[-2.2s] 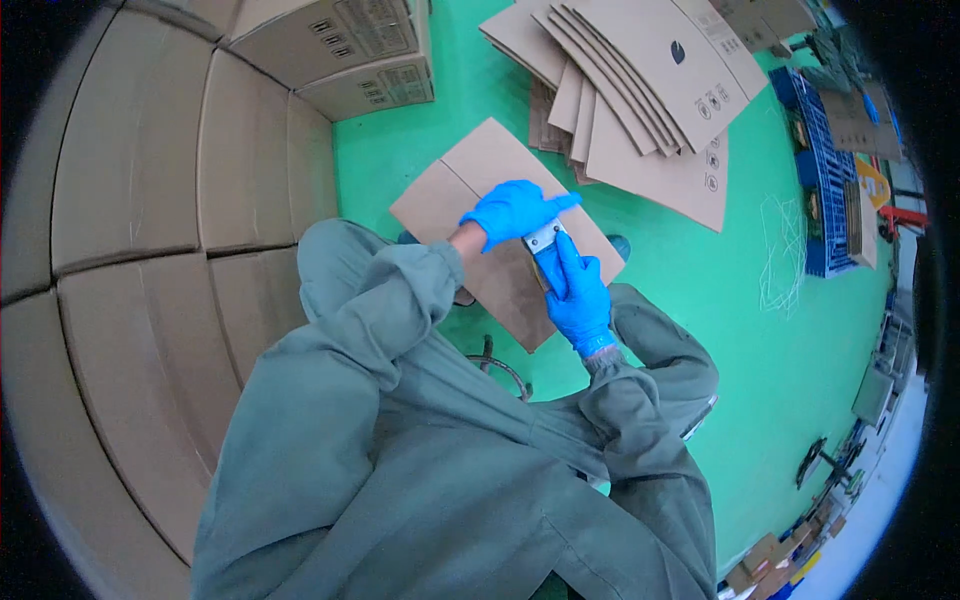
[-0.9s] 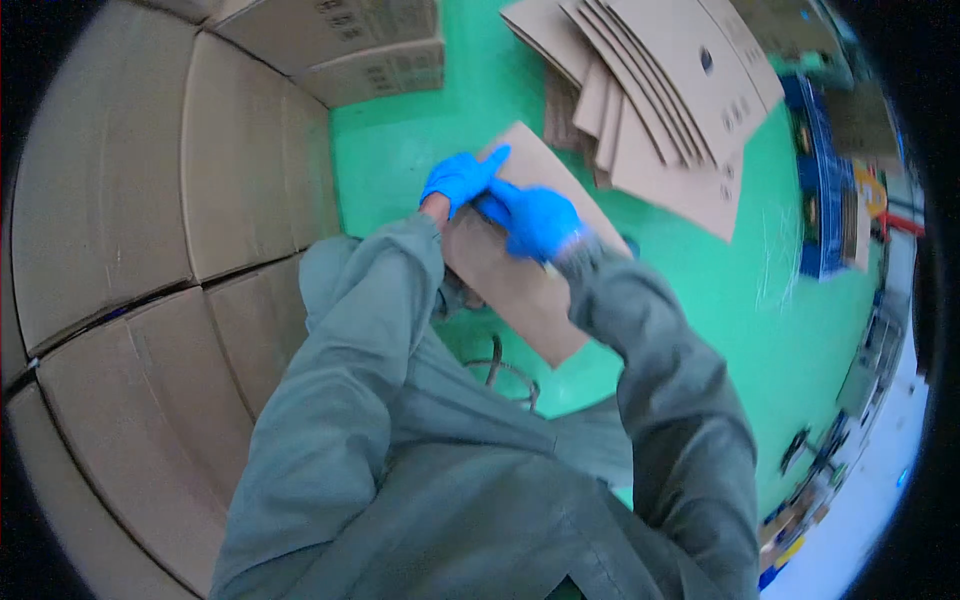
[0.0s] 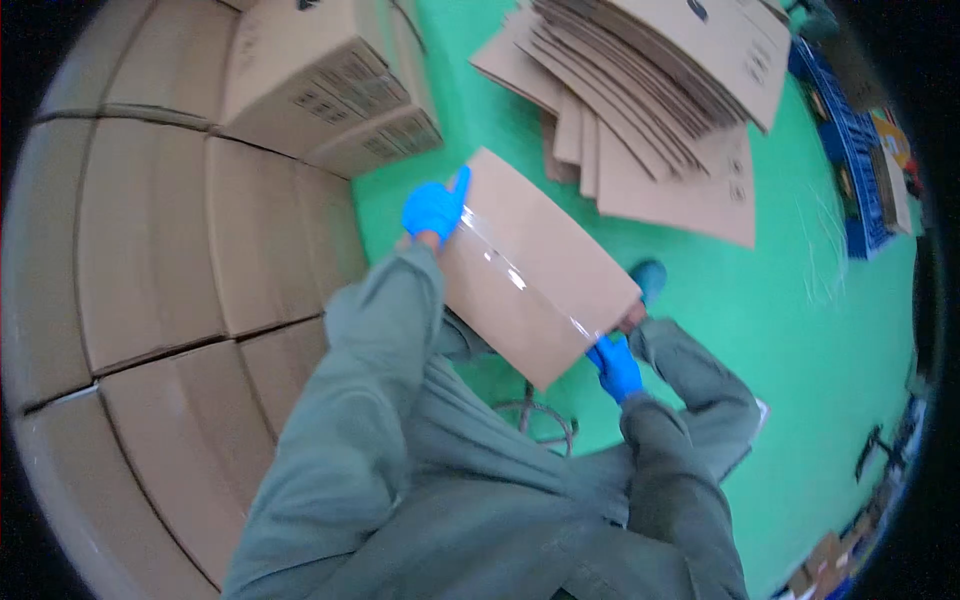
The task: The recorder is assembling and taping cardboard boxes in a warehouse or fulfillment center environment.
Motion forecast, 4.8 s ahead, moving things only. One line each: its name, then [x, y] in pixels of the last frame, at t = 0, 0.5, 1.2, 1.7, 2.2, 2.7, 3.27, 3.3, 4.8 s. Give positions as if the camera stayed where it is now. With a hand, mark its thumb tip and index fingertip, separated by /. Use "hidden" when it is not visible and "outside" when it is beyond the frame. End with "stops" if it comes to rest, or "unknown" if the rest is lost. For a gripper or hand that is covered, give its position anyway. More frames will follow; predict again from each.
blue tape dispenser with tape roll: [598, 354] [583, 371] [575, 347] [577, 357] [569, 359] [583, 337] [676, 291] [678, 294] [648, 263]
brown cardboard box with leaf logo: [525, 270] [537, 277] [199, 9] [227, 13] stops
brown cardboard box with leaf logo: [705, 30] [705, 30] [705, 30] [705, 30] [705, 30] [690, 56] [465, 179] [450, 186] [508, 271]
left hand: [465, 173]/[442, 199] [496, 240]/[468, 191] [224, 56]/[86, 147] outside outside [638, 143]/[604, 103] [366, 317]/[369, 262] [383, 357]/[379, 304] [484, 281]/[419, 242]
right hand: [599, 357]/[591, 332] [580, 382]/[580, 361] [571, 358]/[576, 335] [573, 368]/[579, 340] [569, 381]/[573, 348] [578, 353]/[602, 313] [674, 304]/[701, 268] [677, 304]/[709, 265] [620, 296]/[693, 241]

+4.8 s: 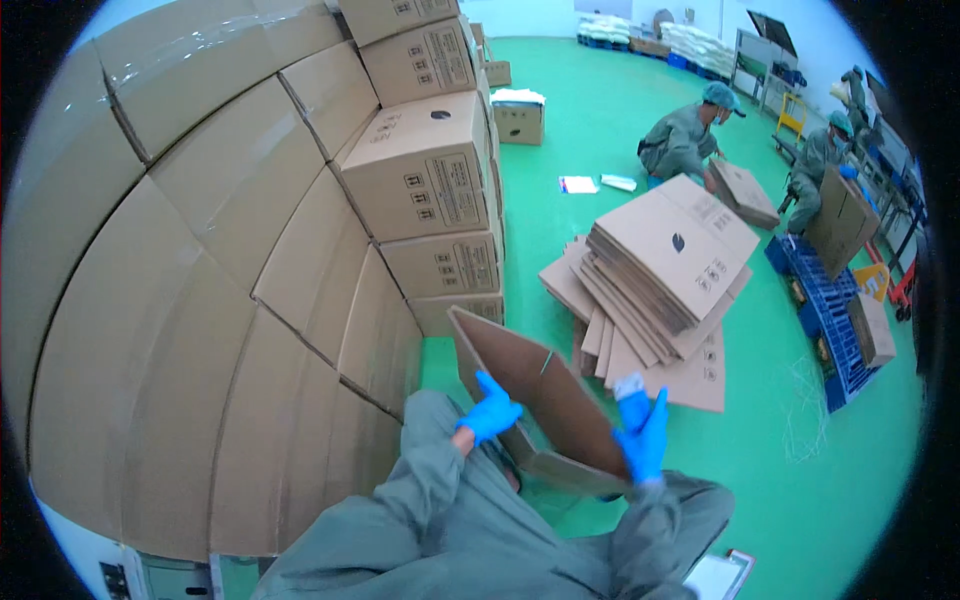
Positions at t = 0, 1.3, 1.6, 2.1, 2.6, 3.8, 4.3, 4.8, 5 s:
blue tape dispenser with tape roll: [633, 405] [570, 410] [661, 338] [591, 413] [591, 435] [523, 391] [524, 391] [613, 494] [605, 503]
brown cardboard box with leaf logo: [540, 405] [557, 431] [548, 429] [544, 431] [549, 426] [559, 440] stops
left hand: [521, 412]/[483, 377] [552, 470]/[528, 401] [558, 465]/[528, 404] [524, 428]/[526, 397] [568, 407]/[563, 374] [510, 366]/[496, 375] [520, 355]/[503, 370] stops
right hand: [613, 429]/[663, 388] [560, 422]/[591, 405] [646, 365]/[664, 351] [599, 424]/[607, 399] [592, 455]/[607, 418] [537, 407]/[527, 381] [527, 401]/[523, 386] [628, 514]/[615, 483] [613, 516]/[605, 485]

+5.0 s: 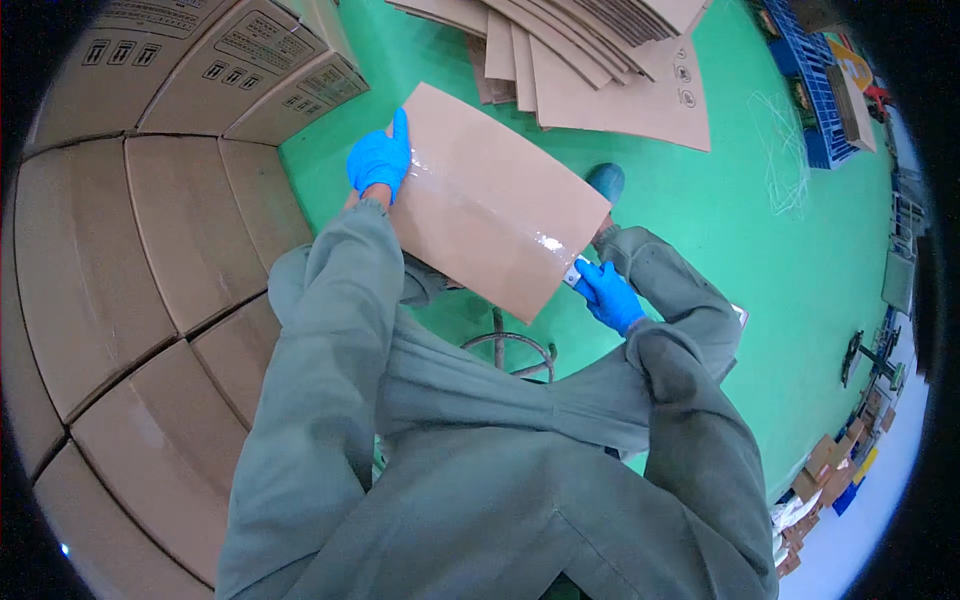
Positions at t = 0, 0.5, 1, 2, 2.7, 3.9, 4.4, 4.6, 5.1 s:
blue tape dispenser with tape roll: [582, 280] [579, 286] [541, 269] [542, 260] [538, 274] [546, 250] [626, 210] [612, 190] [547, 219]
brown cardboard box with leaf logo: [492, 202] [484, 199] [324, 43] hidden hidden hidden hidden hidden hidden
brown cardboard box with leaf logo: outside outside outside outside outside outside outside [52, 209] [444, 233]
left hand: [401, 111]/[387, 143] [424, 158]/[402, 141] [442, 269]/[304, 55] unknown
right hand: [595, 294]/[575, 258] [566, 272]/[560, 264] [540, 283]/[544, 262] [536, 271]/[528, 250] [533, 289]/[536, 259] [544, 263]/[563, 225] [627, 214]/[657, 183] [618, 202]/[648, 159] [525, 250]/[578, 189]

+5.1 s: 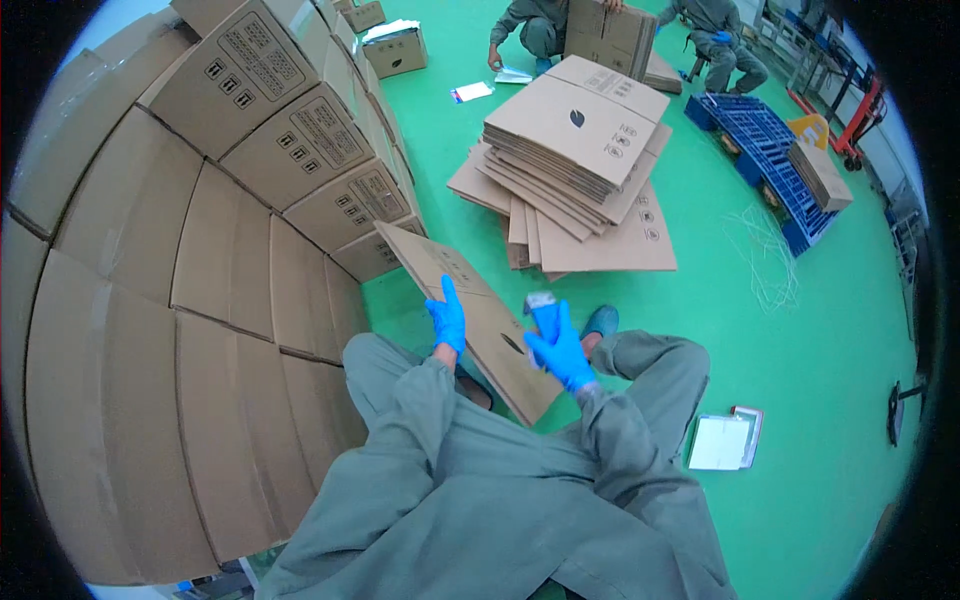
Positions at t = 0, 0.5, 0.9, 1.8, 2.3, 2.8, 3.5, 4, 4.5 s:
blue tape dispenser with tape roll: [543, 321] [576, 316] [577, 290] [482, 316] [506, 307] [577, 210] [537, 306] [522, 329] [521, 321]
brown cardboard box with leaf logo: [473, 318] [519, 276] [500, 285] [494, 308] [504, 325] [498, 332] [497, 325] [495, 325] [486, 321]
left hand: [445, 286]/[433, 291] [515, 263]/[483, 260] [492, 303]/[443, 277] [500, 355]/[429, 329] [470, 357]/[423, 291] [510, 378]/[464, 321] [503, 300]/[491, 268] [506, 305]/[495, 275] [523, 270]/[505, 298]
right hand: [527, 338]/[565, 303] [556, 341]/[601, 304] [582, 311]/[600, 265] [494, 328]/[499, 299] [494, 316]/[520, 299] [568, 240]/[581, 223] [547, 310]/[548, 289] [536, 352]/[528, 308] [536, 343]/[523, 299]

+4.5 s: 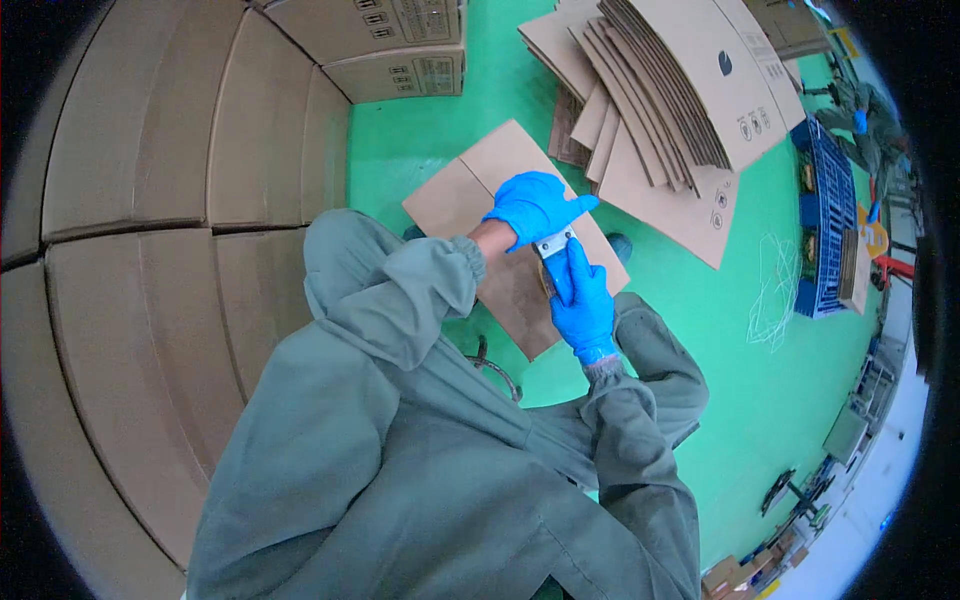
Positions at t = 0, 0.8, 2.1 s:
blue tape dispenser with tape roll: [557, 261] [489, 210] [566, 333]
brown cardboard box with leaf logo: [513, 240] [533, 250] [517, 241]
left hand: [590, 203]/[545, 215] [473, 160]/[452, 171] [480, 142]/[450, 159]
right hand: [561, 293]/[574, 239] [511, 238]/[499, 191] [563, 341]/[560, 325]

